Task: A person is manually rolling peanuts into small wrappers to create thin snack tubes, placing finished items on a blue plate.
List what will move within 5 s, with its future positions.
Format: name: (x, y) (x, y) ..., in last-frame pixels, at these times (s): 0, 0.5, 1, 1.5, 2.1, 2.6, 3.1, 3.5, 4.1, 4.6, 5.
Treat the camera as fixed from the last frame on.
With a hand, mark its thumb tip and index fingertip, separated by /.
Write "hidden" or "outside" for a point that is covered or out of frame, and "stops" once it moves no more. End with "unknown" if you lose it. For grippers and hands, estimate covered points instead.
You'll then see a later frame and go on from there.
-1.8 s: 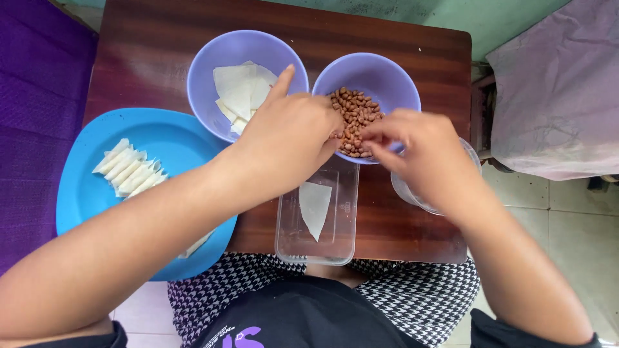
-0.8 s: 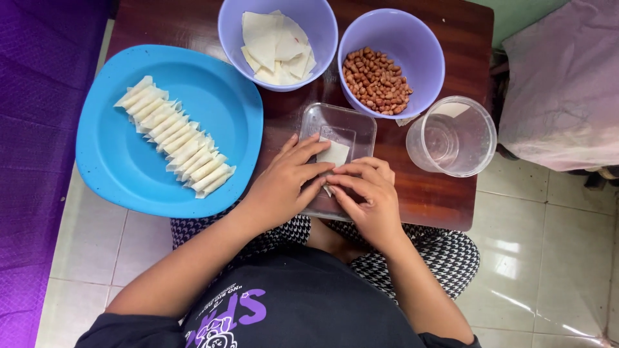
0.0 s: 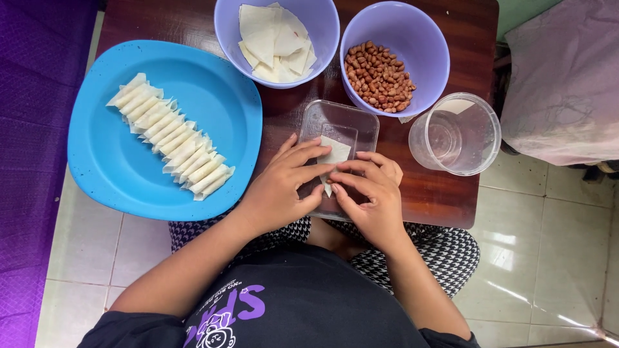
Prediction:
left hand: (324, 187)/(335, 168) (331, 195)/(335, 167) (329, 184)/(333, 173) (325, 182)/(330, 177) (326, 181)/(323, 183) (326, 182)/(323, 183) (324, 186)/(324, 181) (321, 191)/(328, 168) (321, 186)/(322, 181) stops

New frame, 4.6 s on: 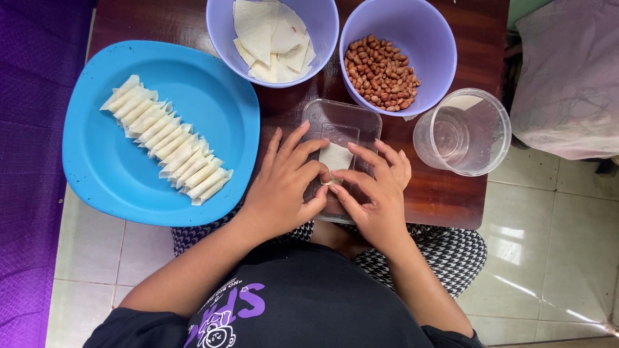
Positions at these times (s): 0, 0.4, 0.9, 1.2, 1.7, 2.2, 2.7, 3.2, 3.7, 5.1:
left hand: (323, 189)/(322, 182) (324, 187)/(322, 180) (326, 181)/(322, 175) (326, 180)/(322, 175) (325, 181)/(323, 169) (326, 175)/(322, 167) (328, 181)/(333, 154) (327, 179)/(332, 154) (327, 175)/(326, 167) (325, 168)/(322, 162)
right hand: (331, 185)/(333, 175) (331, 183)/(333, 179) (331, 177)/(332, 174) (332, 182)/(333, 176) (333, 177)/(333, 173) (333, 174)/(334, 169) (334, 176)/(335, 171) (334, 174)/(336, 170) (334, 173)/(334, 167) (334, 169)/(334, 161)

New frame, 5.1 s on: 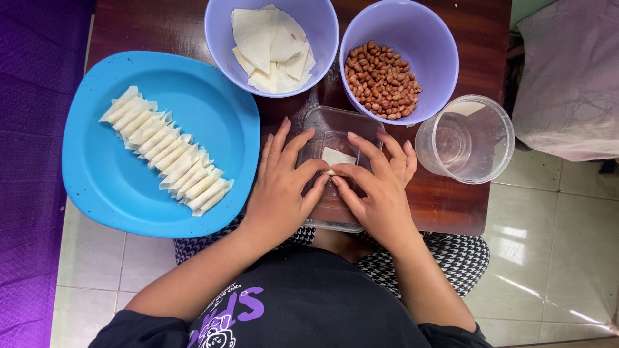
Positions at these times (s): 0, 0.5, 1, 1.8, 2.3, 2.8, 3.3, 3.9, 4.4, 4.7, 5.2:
white triangular pastry wrapper: (337, 161) (336, 170) (336, 169) (332, 168) (330, 167) (341, 170) (339, 172) (331, 169) (328, 169) (327, 171) (339, 173)
left hand: (327, 177)/(324, 171) (328, 187)/(322, 180) (327, 183)/(319, 178) (326, 180)/(324, 168) (330, 184)/(334, 177) stops
right hand: (335, 177)/(336, 170) (335, 183)/(335, 179) (335, 183)/(337, 178) (337, 176)/(337, 169) (337, 176)/(334, 169) (482, 148)/(461, 136) (454, 150)/(450, 129) (355, 186)/(339, 170) (340, 188)/(330, 169) (335, 188)/(327, 162) (337, 180)/(337, 173)

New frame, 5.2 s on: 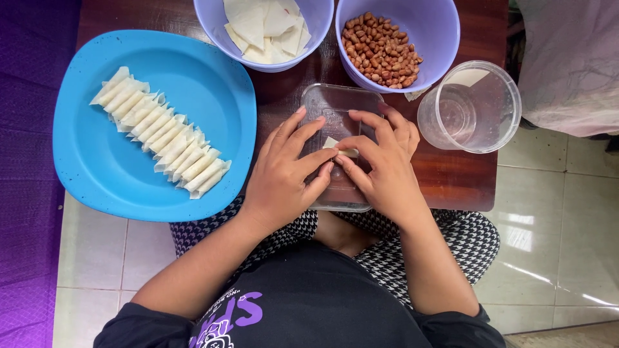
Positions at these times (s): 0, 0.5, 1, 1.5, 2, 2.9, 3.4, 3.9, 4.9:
white triangular pastry wrapper: (340, 149) (341, 158) (336, 156) (336, 158) (334, 156) (341, 160) (330, 162) (329, 165) (258, 212)
left hand: (328, 162)/(335, 151) (327, 160)/(325, 159) (327, 157)/(322, 155) (328, 159)/(325, 157) (329, 157)/(326, 156) (336, 165)/(334, 156) (333, 164)/(329, 159) (336, 168)/(332, 163) (244, 221)/(239, 211)
right hand: (338, 156)/(338, 150) (335, 165)/(337, 153) (345, 158)/(336, 153) (335, 161)/(337, 156) (338, 159)/(335, 152) (342, 161)/(339, 160) (342, 163)/(334, 154) (343, 166)/(337, 162) (255, 223)/(248, 204)

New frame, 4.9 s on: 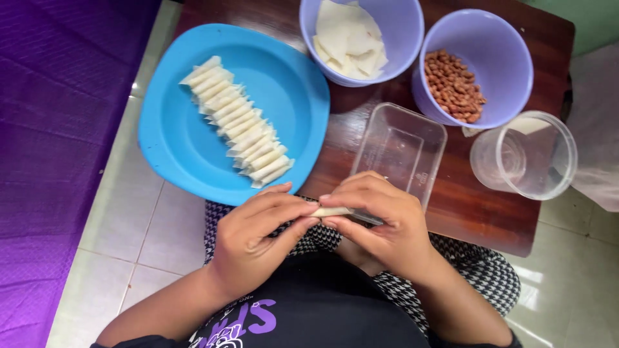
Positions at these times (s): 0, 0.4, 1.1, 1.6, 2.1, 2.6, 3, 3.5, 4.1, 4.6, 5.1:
white triangular pastry wrapper: (331, 212) (244, 151) (238, 132) (239, 133) (238, 132) (243, 134) hidden hidden hidden hidden hidden
white triangular pastry wrapper: hidden hidden hidden hidden hidden hidden hidden hidden (368, 36) (402, 152) (406, 170)
left hand: (314, 218)/(314, 208) (232, 158)/(230, 150) (232, 136)/(237, 134) (233, 137)/(233, 136) (232, 134)/(234, 133) (236, 138)/(235, 135) (273, 101)/(270, 89) (318, 41)/(322, 58) (331, 21)/(330, 45) (400, 145)/(400, 147) (390, 209)/(401, 195)
right hand: (326, 222)/(323, 203) (242, 155)/(236, 146) (244, 126)/(239, 124) (241, 129)/(240, 130) (243, 132)/(238, 130) (242, 137)/(239, 134) (352, 66)/(347, 59) (345, 83)/(339, 54) (355, 37)/(358, 38) (415, 142)/(411, 137) (408, 213)/(410, 193)

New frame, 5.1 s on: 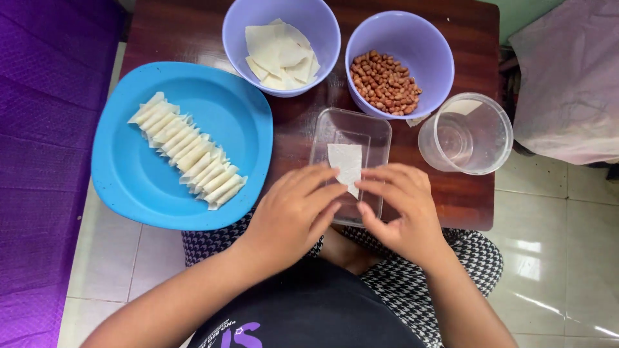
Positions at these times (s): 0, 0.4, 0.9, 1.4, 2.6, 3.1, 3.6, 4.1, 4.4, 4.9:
left hand: (336, 205)/(344, 189) (347, 185)/(347, 156) (348, 189)/(343, 156) (345, 185)/(343, 156) (372, 93)/(367, 95) (365, 61)/(374, 69) (344, 64)/(353, 79) (358, 76)/(358, 87) (383, 92)/(373, 87) (348, 72)/(367, 68)
right hand: (358, 205)/(356, 186) (355, 173)/(350, 160) (351, 178)/(342, 169) (348, 181)/(342, 169) (379, 112)/(377, 89) (412, 74)/(398, 50) (418, 79)/(404, 71) (413, 93)/(397, 66) (378, 110)/(382, 83) (423, 73)/(403, 54)

